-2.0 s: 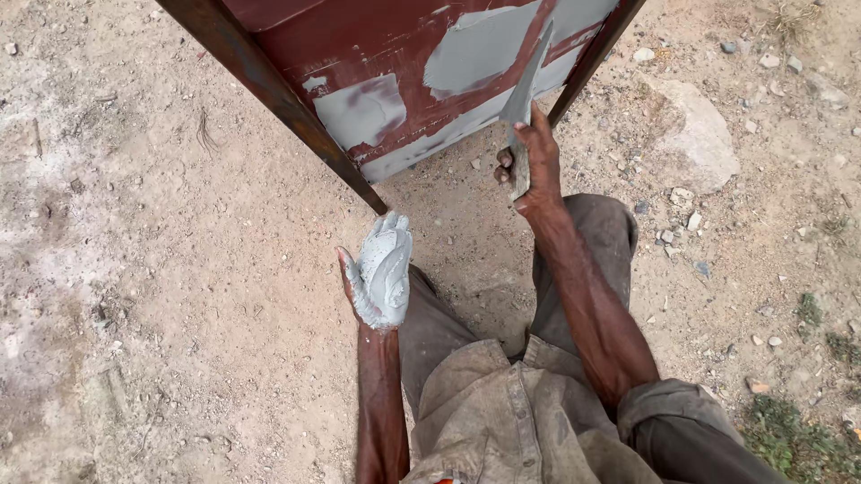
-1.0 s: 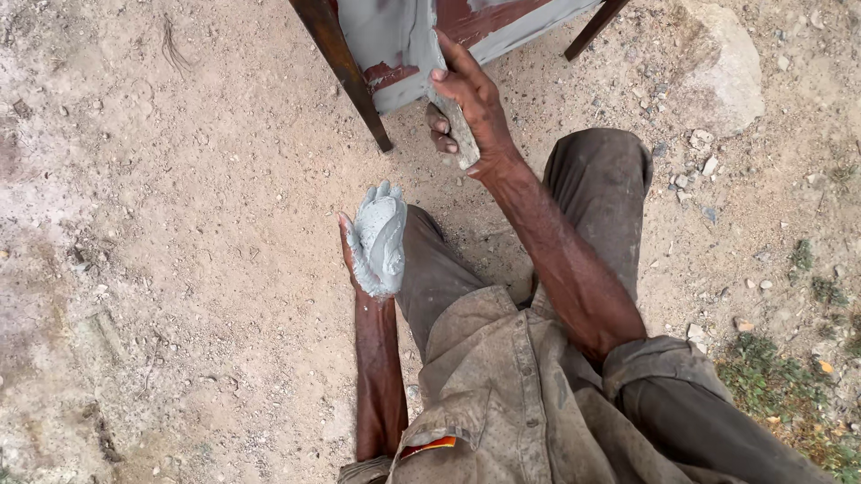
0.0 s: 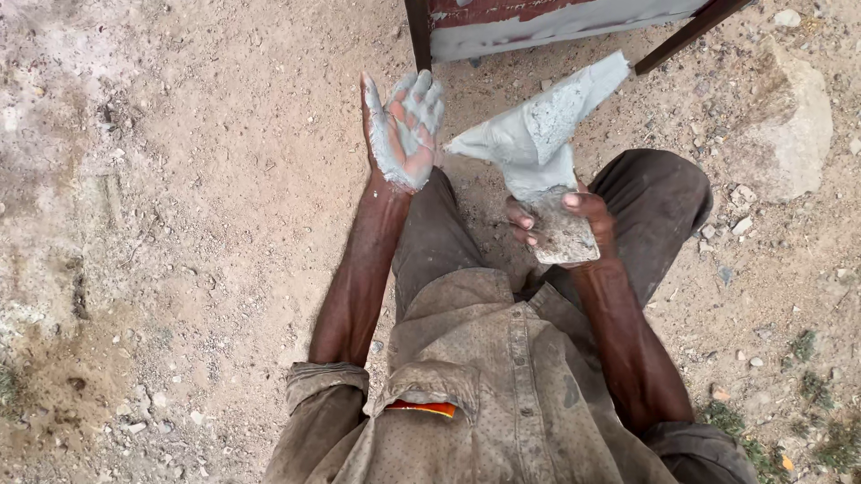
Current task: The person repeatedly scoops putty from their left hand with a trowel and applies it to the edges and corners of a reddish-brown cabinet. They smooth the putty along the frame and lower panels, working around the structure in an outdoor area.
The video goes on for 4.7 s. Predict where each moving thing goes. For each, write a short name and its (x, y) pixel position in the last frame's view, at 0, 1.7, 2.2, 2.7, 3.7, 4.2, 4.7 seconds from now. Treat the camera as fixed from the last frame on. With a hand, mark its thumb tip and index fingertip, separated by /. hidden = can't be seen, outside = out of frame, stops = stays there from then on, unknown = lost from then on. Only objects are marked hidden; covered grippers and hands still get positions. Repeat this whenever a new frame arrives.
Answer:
flat putty trowel: (542, 168) hidden hidden (550, 35) (534, 44) (531, 48) (522, 52)
lump of grey putty: (549, 124) (446, 195) (446, 198) (442, 191) (403, 183) (400, 207) (389, 202)
left hand: (388, 85)/(436, 69) (405, 160)/(446, 154) (416, 167)/(448, 165) (406, 160)/(442, 153) (350, 157)/(405, 129) (353, 181)/(400, 159) (339, 179)/(389, 156)

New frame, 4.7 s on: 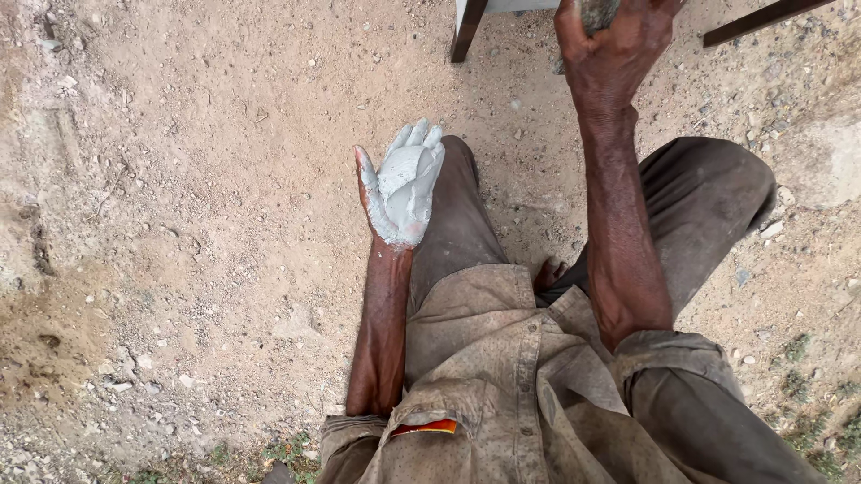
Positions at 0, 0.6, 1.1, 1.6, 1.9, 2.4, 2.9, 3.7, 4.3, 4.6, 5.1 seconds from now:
flat putty trowel: (596, 13) (560, 75) (585, 84) (568, 47) (560, 28) (548, 170) (571, 206) (708, 127) (535, 196) (685, 117) (703, 58)
lump of grey putty: (408, 181) (446, 137) (409, 103) (411, 181) (405, 181) (505, 147) (565, 155) (455, 127) (564, 107) (498, 115) (467, 141)
left hand: (353, 151)/(410, 125) (388, 96)/(462, 75) (316, 74)/(416, 17) (353, 153)/(411, 125) (351, 149)/(406, 124) (483, 108)/(511, 62) (395, 61)/(462, 45) (411, 67)/(485, 47) (609, 39)/(588, 79) (499, 45)/(526, 67) (453, 86)/(487, 95)
right hand: outside (535, 134)/(571, 64) (561, 138)/(597, 66) unknown

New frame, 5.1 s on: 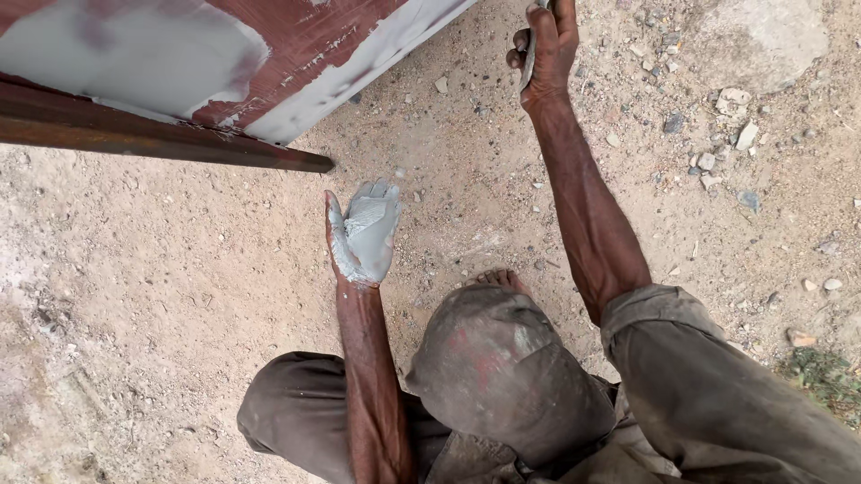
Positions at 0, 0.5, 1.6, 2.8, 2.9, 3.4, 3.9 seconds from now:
flat putty trowel: (533, 40) (477, 54) (553, 16) (344, 126) (401, 106) (423, 221) (439, 235)
lump of grey putty: (371, 231) (376, 249) (378, 207) (353, 258) (353, 246) (382, 193) (400, 173)
left hand: (325, 198)/(369, 182) (328, 219)/(370, 200) (328, 177)/(367, 155) (301, 249)/(328, 218) (299, 232)/(324, 203) (321, 204)/(370, 149) (331, 151)/(397, 121)
right hand: (531, 2)/outside outside (555, 18)/outside (351, 88)/(384, 37) (386, 112)/(405, 58) (455, 254)/(418, 203) (492, 263)/(450, 224)

